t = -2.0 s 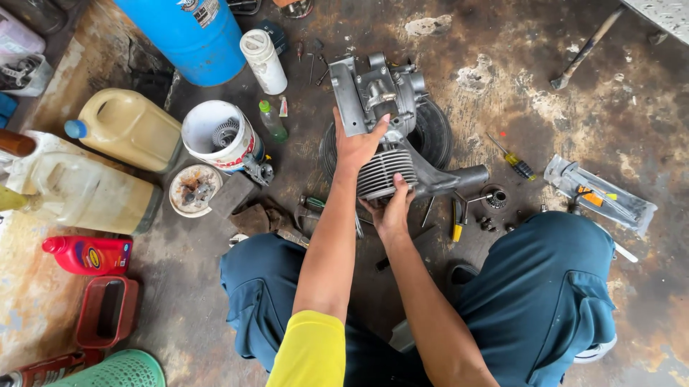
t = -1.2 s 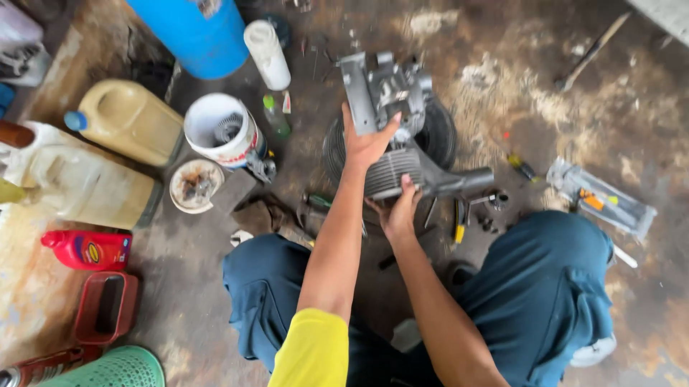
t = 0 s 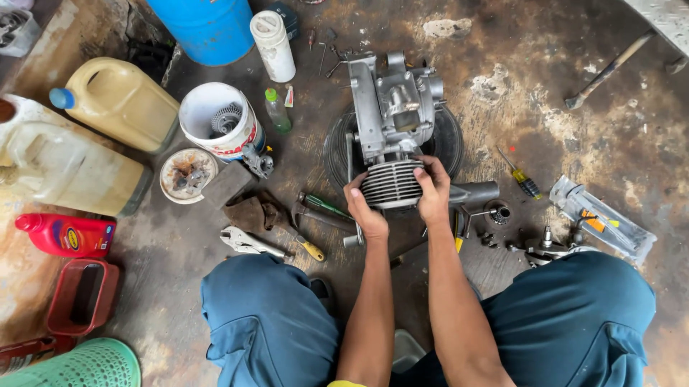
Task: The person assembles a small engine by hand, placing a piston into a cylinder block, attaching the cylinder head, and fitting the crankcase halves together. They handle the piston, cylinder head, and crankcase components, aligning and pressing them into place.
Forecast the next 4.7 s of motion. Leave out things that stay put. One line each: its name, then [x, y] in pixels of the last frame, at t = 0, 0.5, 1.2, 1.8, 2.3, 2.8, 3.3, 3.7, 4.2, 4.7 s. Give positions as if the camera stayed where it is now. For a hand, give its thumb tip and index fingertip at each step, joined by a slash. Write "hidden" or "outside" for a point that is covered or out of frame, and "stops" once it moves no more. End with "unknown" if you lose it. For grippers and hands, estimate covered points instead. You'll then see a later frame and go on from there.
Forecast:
left hand: [356, 190]/[370, 173] [370, 158]/[368, 165] [372, 155]/[366, 164] [368, 157]/[362, 164] [372, 154]/[364, 149] [373, 84]/[330, 88] [377, 77]/[355, 79] [379, 82]/[354, 81] stops
right hand: [416, 171]/[413, 159] [421, 164]/[416, 154] [419, 167]/[415, 157] [417, 170]/[415, 160] [442, 166]/[423, 167] [424, 182]/[427, 187] [414, 179]/[412, 177] [416, 184]/[412, 179] [423, 199]/[410, 194] [419, 200]/[409, 200]

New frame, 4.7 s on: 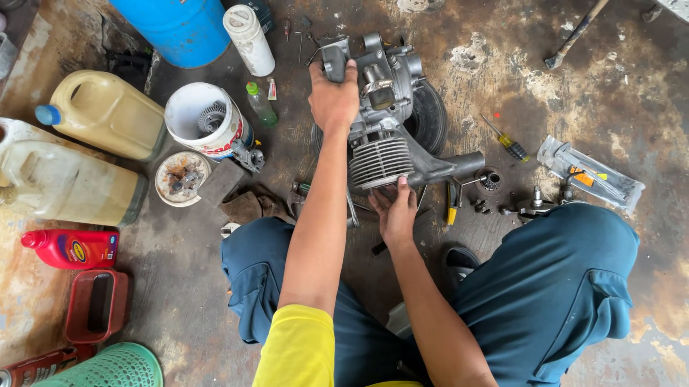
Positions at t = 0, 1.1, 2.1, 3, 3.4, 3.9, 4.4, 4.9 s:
finned cylinder block: [380, 161] [374, 169] [367, 169] [370, 168] [369, 171] stops
left hand: [351, 66]/[329, 67] [351, 65]/[333, 76] [337, 186]/[351, 157] [340, 175]/[354, 153] [338, 181]/[356, 155] [341, 188]/[357, 158] stops
right hand: [405, 181]/[396, 182] [380, 203]/[369, 144] [375, 199]/[355, 140] [369, 199]/[363, 142] [365, 200]/[359, 144] [361, 194]/[360, 144] [374, 195]/[361, 143] [375, 199]/[363, 151]

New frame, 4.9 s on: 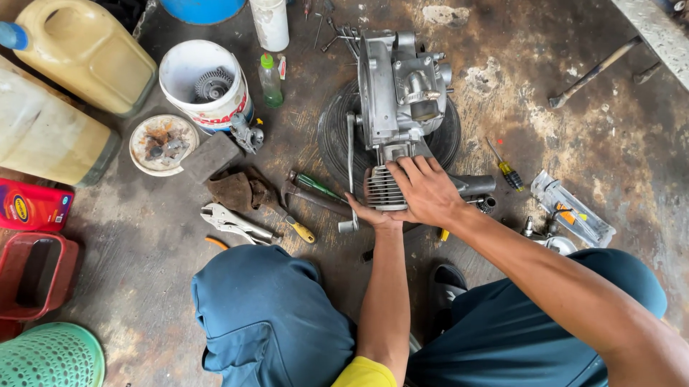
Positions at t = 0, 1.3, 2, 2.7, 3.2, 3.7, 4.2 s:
finned cylinder block: [389, 185] [384, 188] [385, 182] [401, 184] [400, 183] [402, 177] [396, 179]
left hand: [347, 194]/[369, 168] [346, 196]/[366, 174] [352, 167]/[376, 170] [385, 149]/[370, 160] [384, 151]/[379, 154] [379, 151]/[378, 161] [377, 136]/[360, 135]
right hand: [390, 212]/[389, 160] [392, 217]/[388, 165] [396, 205]/[403, 200] [435, 200]/[438, 159] [425, 214]/[443, 169] [406, 195]/[424, 195] [393, 188]/[388, 197]

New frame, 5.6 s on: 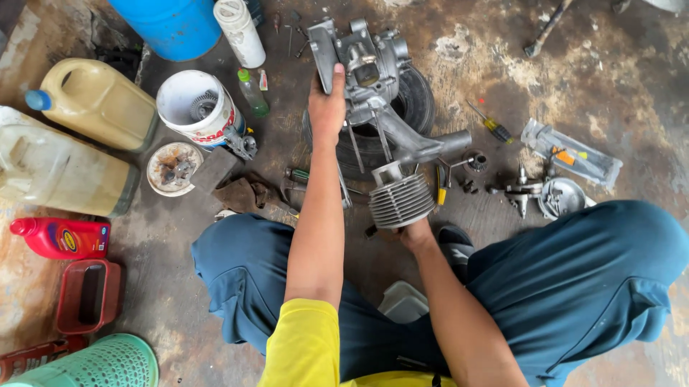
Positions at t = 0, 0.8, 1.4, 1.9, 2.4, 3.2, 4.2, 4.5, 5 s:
finned cylinder block: [401, 199] [499, 142] [473, 98] [405, 95] [404, 123] [418, 118] [431, 121] [439, 118] [446, 112]
copper ring gasket: hidden [454, 186] [479, 164] [506, 140] [519, 118] [478, 124] [458, 133] stops
left hand: [338, 70]/[323, 70] [484, 184]/[476, 73] [466, 128]/[423, 80] [382, 107]/[368, 91] [394, 120]/[379, 115] [401, 128]/[386, 117] [431, 124]/[406, 130] [433, 129]/[416, 125] [422, 143]/[412, 123]
right hand: [400, 201]/[398, 202] [482, 151]/[478, 147] [430, 133]/[440, 124] [524, 138]/[530, 106] [551, 114]/[551, 106] [455, 159]/[447, 156] [431, 160]/[431, 138] [435, 155]/[432, 137] [433, 151]/[431, 137]

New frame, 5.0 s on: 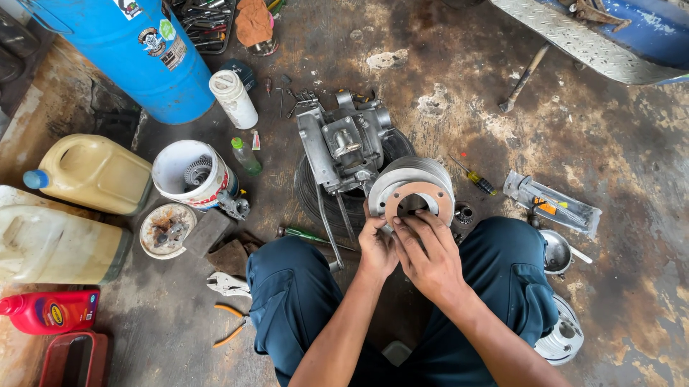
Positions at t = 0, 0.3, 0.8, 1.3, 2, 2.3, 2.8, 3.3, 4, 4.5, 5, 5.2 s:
finned cylinder block: [409, 187] [405, 188] [409, 196] [532, 160] [577, 262] [580, 260] [582, 258] [583, 252] [580, 251] [577, 249] [581, 256] [584, 259]
copper ring gasket: [419, 210] [422, 212] [481, 209] [591, 271] [581, 336] [608, 360] [587, 356] [583, 352] [607, 342] [605, 355] hidden hidden
left hand: [389, 216]/[378, 197] [385, 220]/[384, 202] [391, 220]/[373, 192] [510, 186]/[486, 135] [568, 268]/[543, 232] [571, 263]/[546, 230] [576, 261]/[547, 230] [579, 258]/[547, 227] [577, 256]/[542, 227] [574, 252]/[539, 226] [574, 258]/[545, 230] [566, 258]/[550, 231]
right hand: [396, 231]/[392, 219] [399, 232]/[397, 226] [440, 229]/[461, 214] [549, 277]/[568, 268] [556, 332]/[560, 328] [573, 343]/[577, 336] [527, 339]/[560, 341] [518, 348]/[557, 340] [530, 358]/[580, 343] [554, 336]/[579, 350] [544, 326]/[564, 338] [559, 332]/[568, 346]

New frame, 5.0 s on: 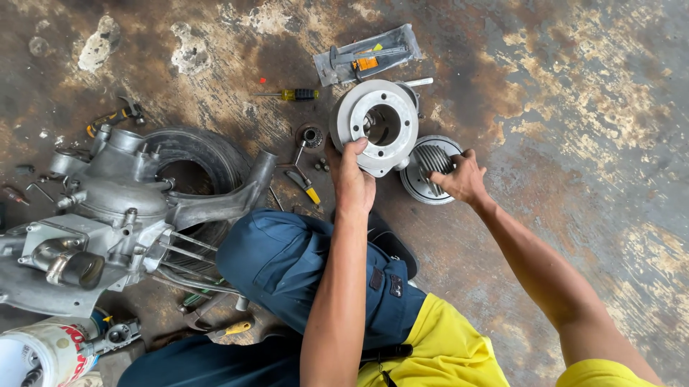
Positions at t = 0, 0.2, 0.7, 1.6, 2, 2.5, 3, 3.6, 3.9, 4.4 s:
finned cylinder block: [375, 126] [381, 125] [378, 123] [388, 120] [387, 120] stops
copper ring gasket: hidden hidden hidden hidden [473, 144] [470, 147] [441, 160] stops
left hand: [368, 136]/[337, 125] [366, 140]/[341, 123] [361, 140]/[341, 124] [372, 135]/[361, 126] [371, 133]/[362, 124] [371, 134]/[362, 128] [370, 135]/[360, 129] stops
right hand: [424, 175]/[445, 167] [438, 168]/[453, 168] [445, 164]/[460, 168] [453, 152]/[457, 165] [448, 148]/[465, 151] [445, 170]/[446, 157] [433, 185]/[431, 169] [440, 178]/[470, 147] [438, 180]/[459, 149] [440, 181]/[459, 147]

